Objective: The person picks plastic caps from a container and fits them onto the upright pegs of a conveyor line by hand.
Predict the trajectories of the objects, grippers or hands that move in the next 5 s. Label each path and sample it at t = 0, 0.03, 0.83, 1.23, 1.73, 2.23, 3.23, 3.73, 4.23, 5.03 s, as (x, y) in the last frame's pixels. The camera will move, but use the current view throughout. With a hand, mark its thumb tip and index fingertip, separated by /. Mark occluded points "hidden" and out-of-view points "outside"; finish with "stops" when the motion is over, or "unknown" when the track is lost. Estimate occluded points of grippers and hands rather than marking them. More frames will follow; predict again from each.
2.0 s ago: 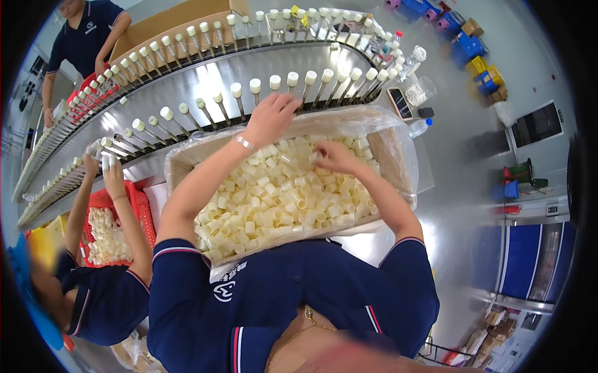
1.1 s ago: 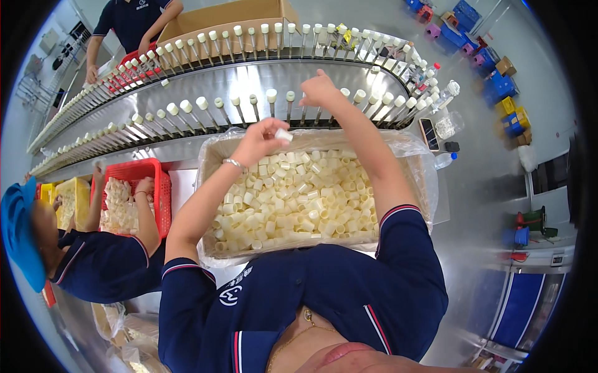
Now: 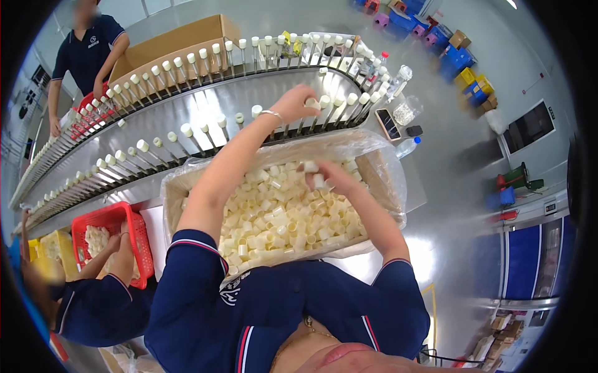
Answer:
white plastic cap: (309, 167) (312, 164) (297, 106) (344, 118) (293, 122) (261, 97) hidden hidden hidden hidden
white plastic cap: (319, 181) (320, 179) (342, 146) (352, 130) hidden hidden (335, 126) (336, 128) (317, 120) hidden
white plastic cap: hidden hidden hidden hidden hidden hidden (230, 107) (262, 104) (301, 102) (301, 102)
left hand: (315, 113)/(313, 101) (312, 113)/(309, 102) (208, 130)/(204, 119) (239, 123)/(235, 113) (273, 191)/(283, 181) (263, 213)/(266, 207) (247, 113)/(241, 99) (300, 115)/(301, 101) (300, 177)/(315, 160) (270, 219)/(273, 212)
right hand: (306, 175)/(297, 172) (310, 169)/(299, 169) (294, 112)/(299, 102) (349, 109)/(341, 106) (294, 127)/(286, 114) (256, 104)/(259, 93) (342, 110)/(336, 110) (344, 125)/(331, 122) (318, 121)/(318, 113) (270, 117)/(273, 110)

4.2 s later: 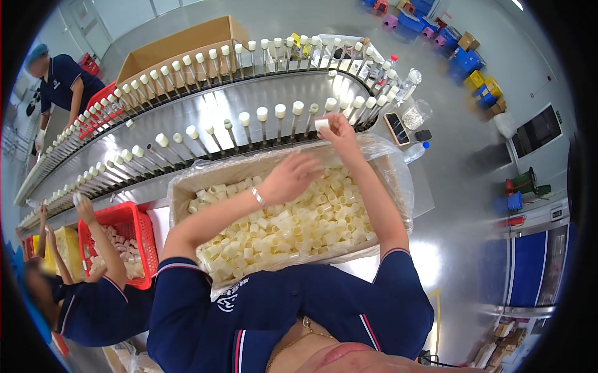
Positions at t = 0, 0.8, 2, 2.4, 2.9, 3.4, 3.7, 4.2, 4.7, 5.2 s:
white plastic cap: hidden hidden (184, 136) (238, 122) (238, 122) hidden hidden hidden hidden hidden
white plastic cap: hidden hidden (286, 169) (298, 107) (312, 104) hidden hidden hidden hidden hidden
white plastic cap: hidden hidden hidden hidden hidden (229, 172) (207, 131) hidden hidden hidden
white plastic cap: hidden hidden hidden hidden hidden hidden (273, 178) (262, 151) (189, 134) hidden
left hand: (304, 182)/(319, 165) (274, 224)/(278, 216) (201, 129)/(196, 122) (234, 128)/(236, 113) (262, 207)/(262, 198) (236, 173)/(232, 163) (210, 132)/(205, 123) (248, 126)/(249, 115) (257, 228)/(261, 212) (258, 226)/(260, 220)
right hand: (323, 126)/(323, 118) (274, 121)/(277, 114) (284, 174)/(284, 162) (295, 113)/(299, 101) (284, 171)/(286, 168) (283, 196)/(283, 184) (272, 178)/(268, 171) (266, 144)/(251, 144) (190, 140)/(186, 129) (203, 148)/(201, 137)

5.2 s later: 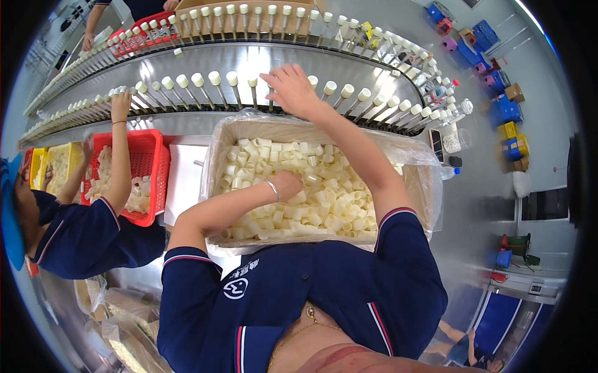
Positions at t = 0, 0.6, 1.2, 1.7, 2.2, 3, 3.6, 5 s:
white plastic cap: hidden (293, 134) (229, 75) hidden hidden hidden hidden hidden
white plastic cap: hidden (312, 160) (311, 143) (312, 104) hidden hidden hidden hidden
left hand: (290, 192)/(293, 186) (301, 150)/(310, 132) (227, 80)/(225, 69) (278, 103)/(284, 87) (282, 190)/(283, 181) (285, 184)/(290, 178) (266, 122)/(271, 98) (389, 121)/(395, 106)
right hand: (271, 96)/(273, 84) (313, 153)/(319, 143) (309, 151)/(308, 138) (306, 107)/(307, 95) (257, 87)/(259, 76) (313, 186)/(311, 173) (305, 191)/(304, 181) (338, 70)/(343, 59)

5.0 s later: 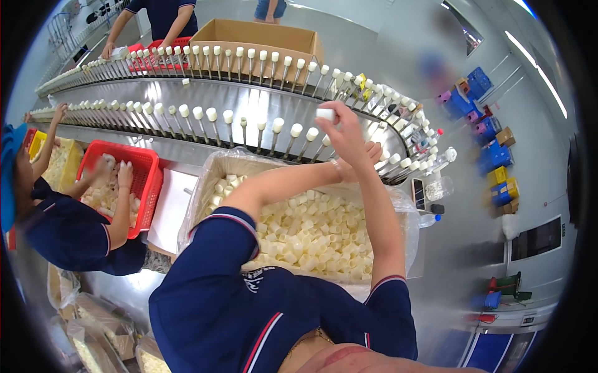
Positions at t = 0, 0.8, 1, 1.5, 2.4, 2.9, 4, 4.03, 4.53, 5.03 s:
white plastic cap: hidden hidden hidden hidden hidden hidden (266, 166) (264, 164) (228, 113) hidden
white plastic cap: hidden hidden hidden hidden hidden hidden (299, 221) (299, 221) (309, 173) (297, 130)
left hand: (366, 166)/(373, 152) (258, 221)/(265, 212) (266, 219)/(276, 209) (274, 216)/(280, 208) (314, 137)/(315, 131) (276, 216)/(286, 204) (267, 177)/(271, 163) (266, 175)/(269, 161) (231, 118)/(228, 106) (281, 197)/(284, 187)
right hand: (315, 117)/(320, 107) (287, 180)/(289, 175) (307, 200)/(303, 194) (298, 212)/(286, 202) (307, 158)/(310, 147) (260, 126)/(265, 117) (304, 224)/(300, 214) (304, 225)/(301, 215) (305, 180)/(306, 169) (291, 138)/(293, 128)

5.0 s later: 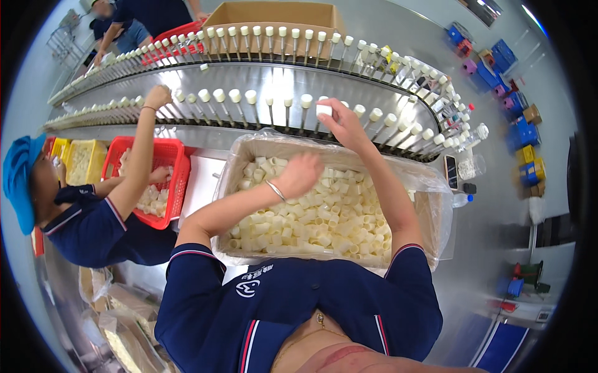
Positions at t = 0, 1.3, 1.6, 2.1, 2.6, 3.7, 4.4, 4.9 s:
white plastic cap: hidden hidden hidden hidden hidden (281, 114) (338, 109) (348, 109)
left hand: (311, 178)/(313, 168) (313, 218)/(334, 206) (285, 172)/(302, 146) (250, 104)/(247, 92) (278, 172)/(280, 166) (283, 122)/(284, 110) (339, 118)/(340, 105) (350, 115)/(350, 103)
right hand: (318, 117)/(319, 106) (285, 171)/(280, 165) (282, 176)/(279, 168) (292, 172)/(288, 167) (295, 177)/(288, 172) (314, 112)/(319, 102) (340, 185)/(339, 178) (338, 190)/(333, 182)

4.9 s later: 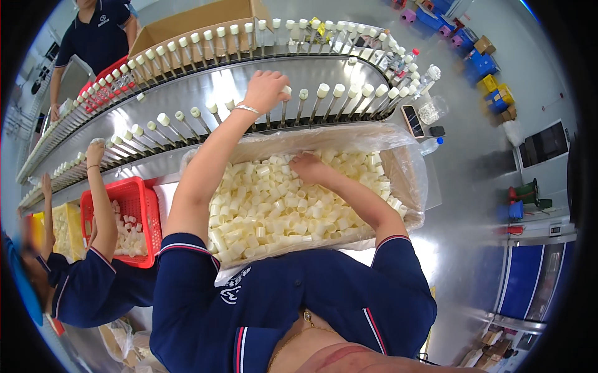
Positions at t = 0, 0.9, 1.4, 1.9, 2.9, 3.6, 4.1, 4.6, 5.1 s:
white plastic cap: hidden (346, 126) (291, 91) (324, 89) hidden hidden hidden hidden hidden
white plastic cap: hidden hidden hidden hidden hidden hidden (266, 156) (249, 156) (210, 141)
white plastic cap: hidden hidden hidden hidden hidden hidden (295, 145) (276, 101) (214, 103)
left hand: (289, 96)/(285, 85) (340, 118)/(350, 96) (275, 212)/(280, 199) (287, 173)/(295, 160) (262, 106)/(259, 97) (293, 174)/(295, 166) (270, 161)/(273, 150) (259, 158)/(257, 145) (217, 143)/(212, 134)
right hand: (302, 173)/(295, 167) (345, 133)/(340, 120) (290, 99)/(293, 85) (321, 154)/(317, 148) (332, 90)/(336, 82) (314, 162)/(317, 156) (295, 152)/(289, 146) (271, 105)/(270, 98) (215, 112)/(215, 100)

